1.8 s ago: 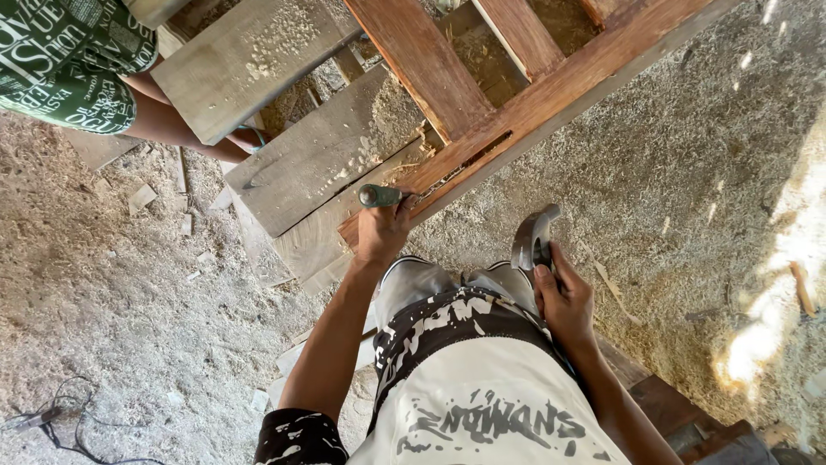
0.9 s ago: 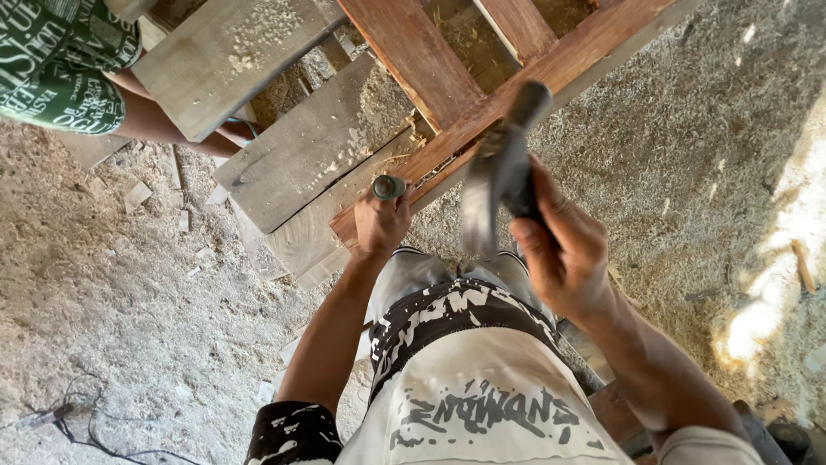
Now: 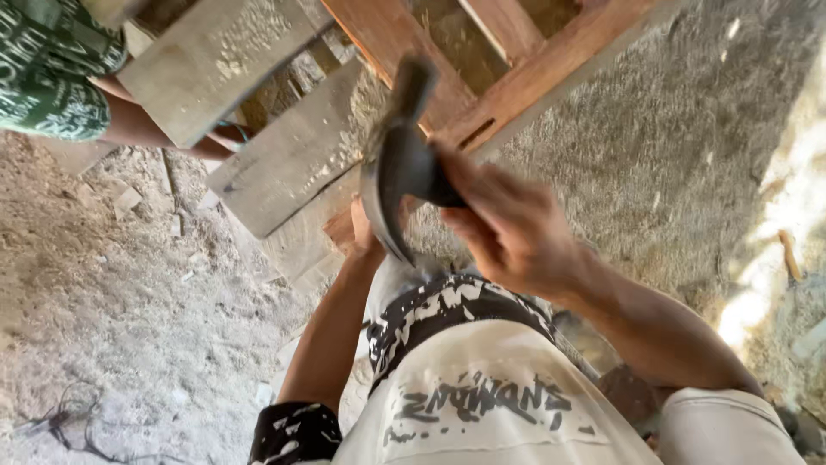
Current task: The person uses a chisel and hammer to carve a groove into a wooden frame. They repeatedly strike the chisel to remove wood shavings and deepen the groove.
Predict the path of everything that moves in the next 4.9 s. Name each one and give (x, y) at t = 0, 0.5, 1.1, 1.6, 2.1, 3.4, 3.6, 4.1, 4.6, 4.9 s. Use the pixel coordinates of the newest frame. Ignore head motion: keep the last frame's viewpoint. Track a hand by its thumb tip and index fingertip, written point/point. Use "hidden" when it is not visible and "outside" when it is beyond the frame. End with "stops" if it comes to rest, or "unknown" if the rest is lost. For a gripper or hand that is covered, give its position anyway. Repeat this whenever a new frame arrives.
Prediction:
green-handled chisel: (401, 183) (410, 178) (378, 212) (376, 215) (366, 220) (378, 201) (382, 203) hidden hidden hidden
claw hammer: (445, 181) (514, 173) (552, 217) (543, 232) (524, 251) (526, 247) (522, 241) (428, 202) (418, 203) (431, 197)
left hand: (401, 199)/(392, 191) (401, 192)/(404, 176) (401, 212)/(399, 205) (397, 211)/(396, 203) (393, 208)/(392, 200) (403, 201)/(402, 192) (403, 200)/(403, 195) (401, 203)/(399, 200) (402, 182)/(397, 179) (404, 201)/(403, 196)
right hand: (441, 222)/(432, 169) (510, 188)/(515, 143) (547, 226)/(554, 196) (542, 241)/(549, 215) (520, 259)/(527, 233) (527, 262)/(533, 235) (520, 248)/(525, 218) (417, 233)/(395, 183) (413, 217)/(395, 160) (435, 223)/(417, 170)

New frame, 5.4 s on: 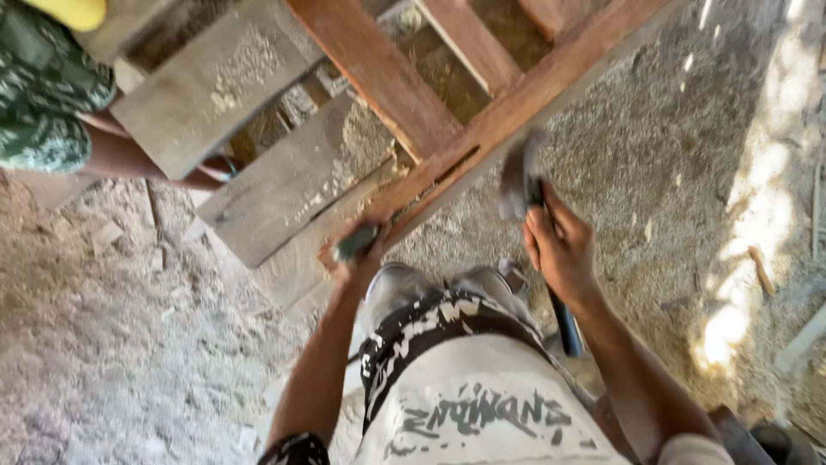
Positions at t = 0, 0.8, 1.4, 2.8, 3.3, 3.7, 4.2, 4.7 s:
green-handled chisel: (361, 238) (359, 219) (368, 201) hidden hidden (391, 210) (385, 220) (369, 205)
claw hammer: (537, 204) (559, 241) (564, 247) (414, 210) (430, 220) (505, 181) (575, 239) (573, 246)
left hand: (387, 217)/(379, 214) (385, 218)/(383, 214) (389, 204)/(392, 205) (396, 220)/(395, 212) (397, 229)/(399, 220) (397, 213)/(394, 208) (404, 212)/(404, 209) (395, 209)/(393, 203)
right hand: (534, 205)/(538, 169) (560, 237)/(565, 205) (566, 246)/(571, 214) (412, 236)/(395, 188) (416, 240)/(396, 189) (499, 197)/(497, 154) (583, 226)/(594, 194) (575, 243)/(585, 208)

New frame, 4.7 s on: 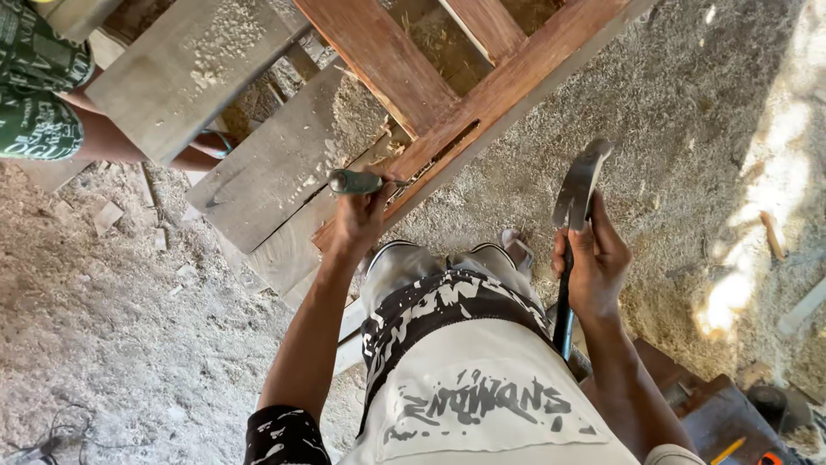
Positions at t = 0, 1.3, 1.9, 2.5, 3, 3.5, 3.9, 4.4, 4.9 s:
green-handled chisel: (365, 183) (376, 188) hidden hidden (396, 189) (439, 149) (362, 180) (370, 184) (374, 195)
claw hammer: (577, 227) (573, 238) (420, 199) (449, 205) (534, 189) (574, 244) (559, 236) (555, 243) (550, 246)
left hand: (392, 187)/(390, 181) (396, 188)/(398, 185) (395, 199)/(399, 195) (403, 207)/(403, 196) (409, 194)/(407, 177) (428, 161)/(436, 156) (390, 182)/(384, 173) (394, 185)/(390, 179) (397, 191)/(393, 183)
right hand: (578, 224)/(591, 188) (574, 234)/(584, 195) (416, 221)/(399, 170) (423, 223)/(398, 171) (528, 202)/(532, 161) (582, 240)/(595, 212) (556, 239)/(566, 208) (553, 248)/(565, 217) (547, 254)/(556, 222)

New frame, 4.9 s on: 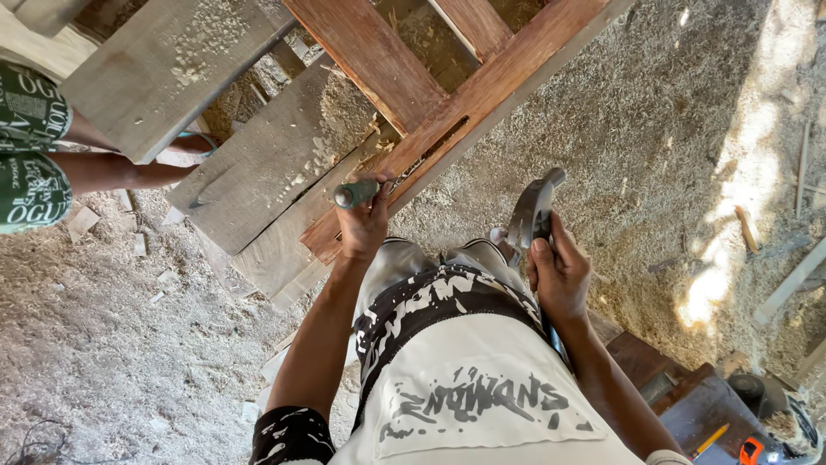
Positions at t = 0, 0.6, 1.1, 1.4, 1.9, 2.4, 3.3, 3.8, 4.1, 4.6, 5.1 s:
green-handled chisel: (364, 191) (371, 196) (384, 186) (391, 180) (412, 153) (356, 183) (388, 187) (382, 191) (379, 194) (374, 198) (335, 208)
claw hammer: (542, 235) (454, 222) (413, 205) (468, 161) (544, 203) (555, 223) (552, 225) (438, 190) (432, 199) (568, 214) (591, 249)
left hand: (386, 186)/(383, 178) (389, 183)/(390, 177) (394, 191)/(391, 176) (393, 191)/(390, 175) (401, 169)/(403, 164) (386, 179)/(383, 172) (402, 184)/(403, 175) (397, 186)/(400, 172) (401, 182)/(398, 169) (396, 196)/(394, 193) (369, 197)/(367, 193)
right hand: (540, 243)/(548, 212) (451, 243)/(446, 192) (408, 228)/(387, 176) (463, 186)/(460, 142) (542, 211)/(556, 174) (550, 233)/(563, 197) (549, 233)/(560, 196) (429, 220)/(407, 164) (435, 224)/(424, 170) (563, 230)/(579, 190) (592, 250)/(607, 215)

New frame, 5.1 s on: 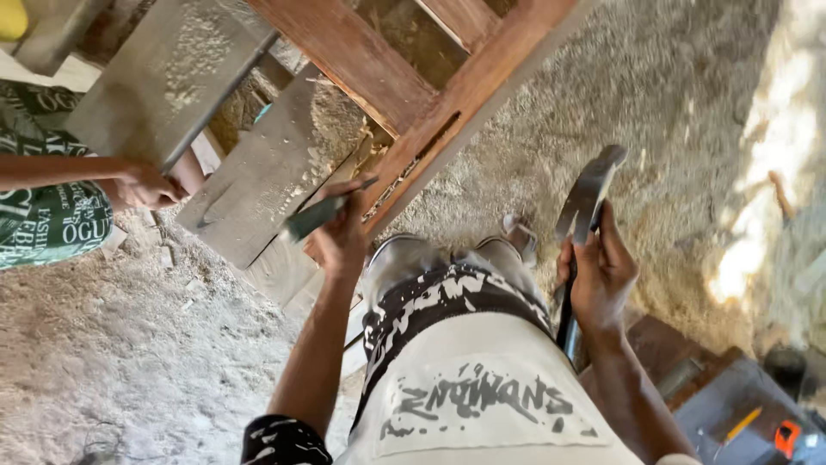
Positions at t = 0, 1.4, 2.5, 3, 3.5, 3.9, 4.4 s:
green-handled chisel: (325, 211) (377, 162) (351, 188) (361, 188) (360, 198) (375, 203) hidden
claw hammer: (585, 232) (494, 187) (505, 172) (559, 197) (549, 223) (542, 210) (408, 217)
left hand: (357, 196)/(356, 193) (389, 176)/(393, 170) (384, 190)/(378, 185) (386, 190)/(383, 184) (387, 189)/(385, 184) (393, 194)/(391, 185) (373, 204)/(387, 192)
right hand: (585, 233)/(600, 195) (492, 208)/(492, 160) (505, 192)/(507, 146) (557, 215)/(567, 175) (549, 231)/(561, 197) (539, 225)/(545, 182) (399, 236)/(369, 174)

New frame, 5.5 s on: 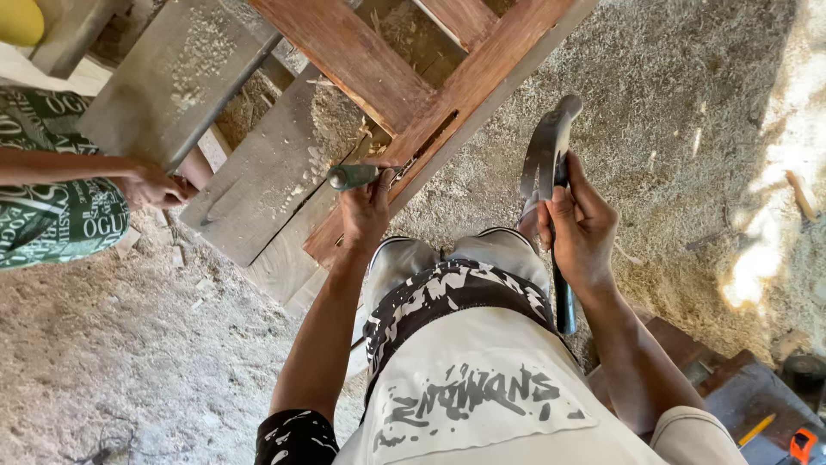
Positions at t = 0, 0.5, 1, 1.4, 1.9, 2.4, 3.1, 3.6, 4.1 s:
green-handled chisel: (363, 174) (369, 177) (376, 175) (369, 186) (360, 201) (365, 172) (366, 171) (377, 177) hidden
claw hammer: (559, 186) (557, 190) (487, 188) (416, 187) (521, 164) (556, 192) (545, 194) (533, 189) (414, 195)
left hand: (389, 174)/(387, 170) (388, 173)/(389, 170) (391, 176)/(390, 169) (392, 186)/(391, 174) (387, 178)/(386, 172) (390, 169)/(390, 168) (388, 168)/(390, 169) (397, 176)/(396, 173) (399, 191)/(394, 177)
right hand: (557, 194)/(565, 154) (553, 199)/(566, 159) (486, 216)/(492, 159) (412, 227)/(402, 161) (520, 178)/(526, 128) (553, 204)/(566, 165) (540, 207)/(552, 163) (526, 203)/(542, 154) (407, 210)/(390, 156)

